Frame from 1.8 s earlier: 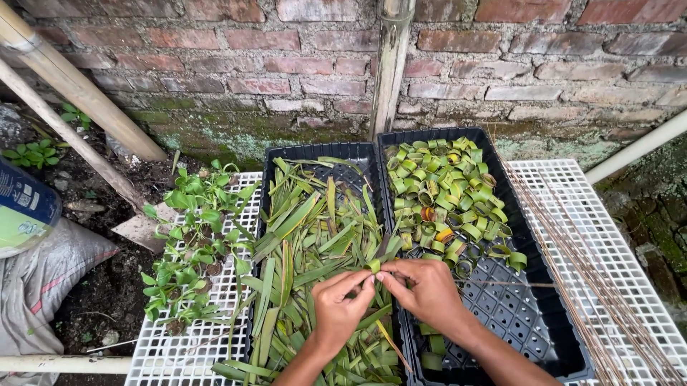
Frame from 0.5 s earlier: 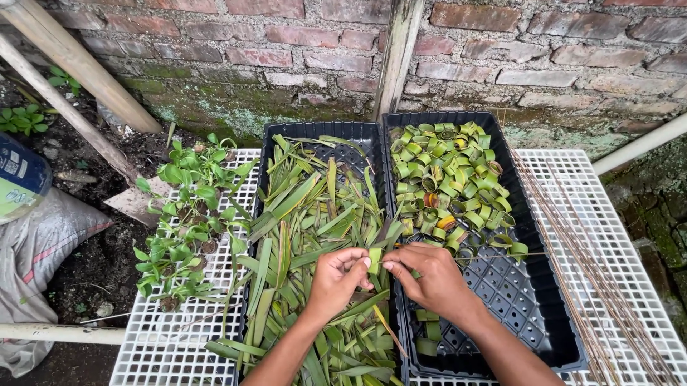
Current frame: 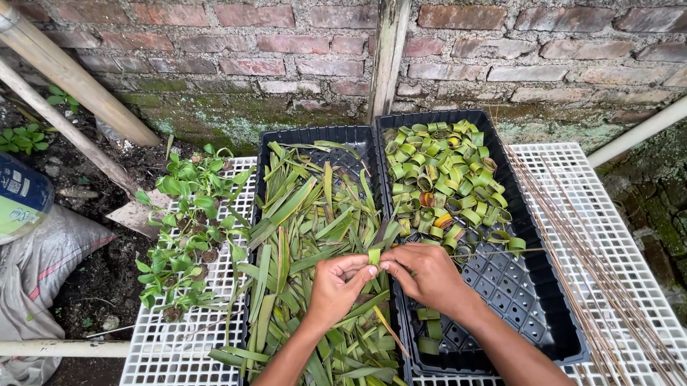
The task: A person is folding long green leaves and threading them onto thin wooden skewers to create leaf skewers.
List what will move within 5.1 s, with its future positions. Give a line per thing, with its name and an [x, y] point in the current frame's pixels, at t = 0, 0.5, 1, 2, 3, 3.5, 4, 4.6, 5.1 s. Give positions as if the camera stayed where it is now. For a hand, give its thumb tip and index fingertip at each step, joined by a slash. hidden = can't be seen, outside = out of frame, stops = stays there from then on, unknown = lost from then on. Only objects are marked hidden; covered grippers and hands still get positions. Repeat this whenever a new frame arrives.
rolled green leaf ring: [374, 256] [373, 257] [369, 257] [408, 286] hidden hidden hidden hidden hidden
thin wooden skewer: [472, 253] [473, 256] [480, 283] [536, 306] [474, 271] stops
broad green leaf strip: hidden hidden hidden hidden hidden hidden [387, 182] [394, 220] [380, 233]
left hand: [376, 272]/[377, 256] [374, 270]/[377, 259] [370, 268]/[376, 260] [404, 295]/[410, 289] [277, 366]/[282, 343] [315, 306]/[324, 295] [340, 270]/[327, 268] [360, 261]/[349, 242] [339, 254]/[348, 237]
right hand: [381, 266]/[380, 261] [379, 267]/[377, 265] [385, 272]/[374, 260] [481, 304]/[467, 295] [465, 331]/[450, 324] [425, 246]/[397, 238] [415, 191]/[405, 178] [403, 205]/[401, 192] [407, 210]/[407, 202]

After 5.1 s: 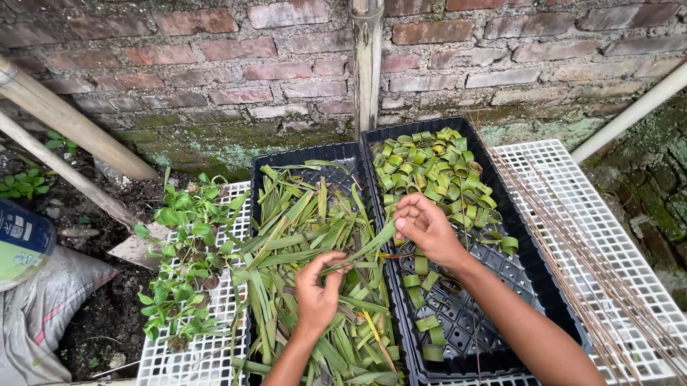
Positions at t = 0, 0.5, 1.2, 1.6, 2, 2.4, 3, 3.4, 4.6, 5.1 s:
broad green leaf strip: [370, 244] [330, 273] [341, 291] [337, 314] stops
yellow-edged green leaf strip: hidden hidden hidden [337, 233] [335, 209] [345, 252] [344, 291] [334, 271] hidden hidden
bunch of green leaf strips: [313, 220] [313, 220] [313, 220] [313, 220] [313, 220] [313, 220] [313, 220] [313, 220] [310, 228] [306, 197]
left hand: [335, 269]/[343, 252] [300, 258]/[304, 257] [313, 257]/[312, 240] [319, 265]/[315, 246] [330, 272]/[322, 259] [299, 257]/[306, 247] [345, 278]/[341, 284] [332, 269]/[333, 281] [351, 298]/[336, 270] [353, 295]/[341, 266]
right hand: [396, 220]/[396, 212] [381, 275]/[375, 270] [357, 300]/[357, 302] [346, 233]/[343, 228] [345, 187]/[341, 184] [348, 222]/[340, 209] [359, 278]/[348, 262] [369, 288]/[361, 274] [313, 240]/[311, 212] [326, 191]/[317, 177]

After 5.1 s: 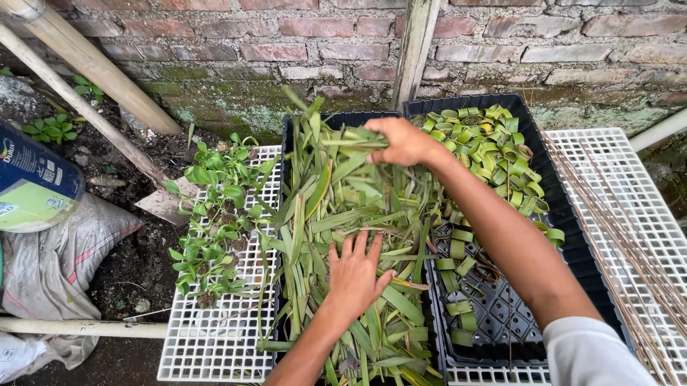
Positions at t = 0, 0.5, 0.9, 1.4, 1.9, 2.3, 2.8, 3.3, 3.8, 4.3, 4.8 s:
bunch of green leaf strips: [343, 166] [340, 221] stops
light green leaf strip: hidden hidden [330, 197] [330, 197] [330, 197] [325, 195] [379, 194] [385, 233] [380, 193] stops
long dark green leaf strip: hidden hidden hidden hidden hidden hidden hidden hidden [298, 189] [325, 159] [417, 218]
left hand: [391, 273]/[379, 241] [407, 285]/[383, 271] [411, 283]/[391, 290] [364, 262]/[362, 249] [392, 296]/[382, 277] [393, 297]/[384, 278] [392, 265]/[391, 268] [400, 271]/[384, 283] [424, 302]/[411, 260] [423, 300]/[411, 253] [424, 290]/[415, 257]
right hand: [370, 162]/[361, 145] [385, 259]/[355, 242] [416, 248]/[399, 212] [406, 307]/[378, 302] [383, 239]/[369, 227] [320, 178]/[315, 157] [385, 161]/[388, 147] [380, 211]/[375, 200] [309, 180]/[291, 180] [323, 155]/[320, 155] [422, 221]/[413, 208]

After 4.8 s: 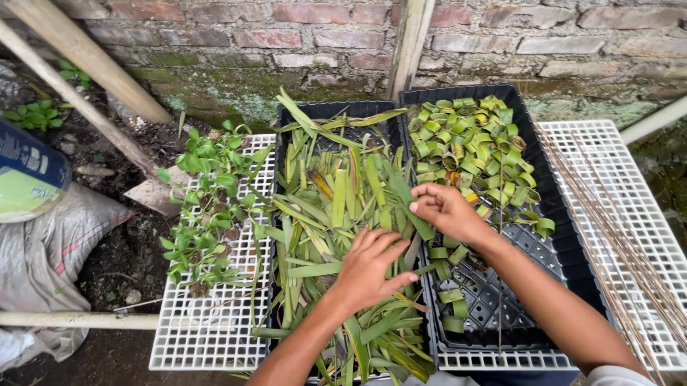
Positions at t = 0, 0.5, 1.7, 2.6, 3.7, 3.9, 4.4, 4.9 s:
long dark green leaf strip: [411, 207] [401, 237] [382, 264] stops
flat green leaf strip: [339, 197] [339, 197] [345, 197] [365, 206] [361, 189] [368, 199] [381, 244] [363, 201]
left hand: [417, 276]/[408, 245] [390, 245]/[392, 243] [350, 181]/[351, 182] [359, 162]/[363, 160] [353, 182]/[355, 184] [359, 191]/[364, 196] [394, 221]/[392, 222] [366, 227]/[351, 233]
right hand: [415, 209]/[407, 196] [408, 248]/[398, 227] [496, 235]/[489, 214] [475, 253]/[467, 245] [460, 255]/[453, 248] [439, 252]/[431, 240] [409, 268]/[400, 270] [408, 215]/[404, 208]

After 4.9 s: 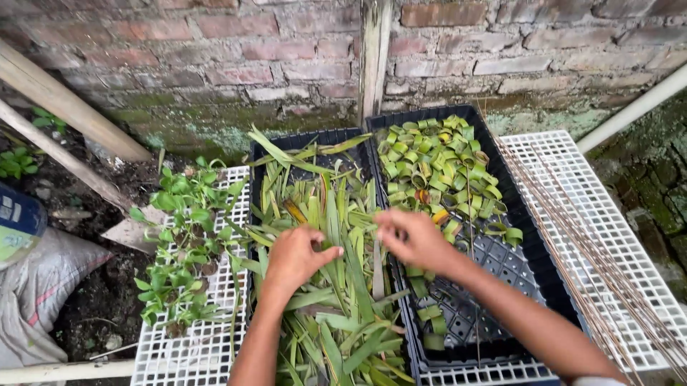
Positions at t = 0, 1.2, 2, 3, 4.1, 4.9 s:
pliable green leaf strip: hidden [367, 219] [368, 228] [349, 244] [362, 250] [367, 264]
left hand: [338, 253]/[323, 260] [354, 257]/[350, 239] [323, 232]/[321, 216] [336, 235]/[337, 218] [353, 250]/[365, 238] [350, 255]/[370, 251]
right hand: [379, 238]/[374, 231] [372, 217]/[375, 213] [359, 211]/[355, 207] [364, 249]/[355, 246] [367, 260]/[374, 231] [377, 260]/[377, 235]

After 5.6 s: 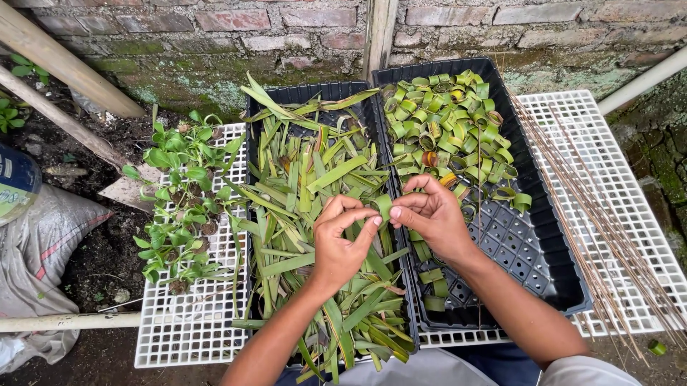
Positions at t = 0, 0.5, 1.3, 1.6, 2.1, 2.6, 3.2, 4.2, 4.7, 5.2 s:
thin wooden skewer: [479, 226] [479, 226] [479, 226] [479, 226] [483, 224] [535, 218] [496, 245] [492, 263] [507, 241] [508, 219]
pliable green leaf strip: [382, 206] [381, 209] [379, 209] [389, 219] [403, 231] [383, 210] [371, 204] [379, 208] [382, 204] [388, 209]
left hand: [374, 217]/[377, 218] [377, 221]/[380, 224] [378, 219]/[377, 217] [390, 235]/[389, 231] [402, 235]/[405, 225] [381, 217]/[382, 206] [370, 217]/[372, 204] [374, 219]/[384, 208] [375, 221]/[379, 202] [381, 225]/[388, 210]
right hand: [393, 212]/[404, 190] [392, 214]/[402, 193] [406, 221]/[411, 203] [482, 298]/[478, 296] [481, 310]/[478, 317] [417, 216]/[411, 213] [387, 216]/[380, 211] [390, 218]/[380, 217] [399, 212]/[390, 208] [399, 214]/[398, 206]

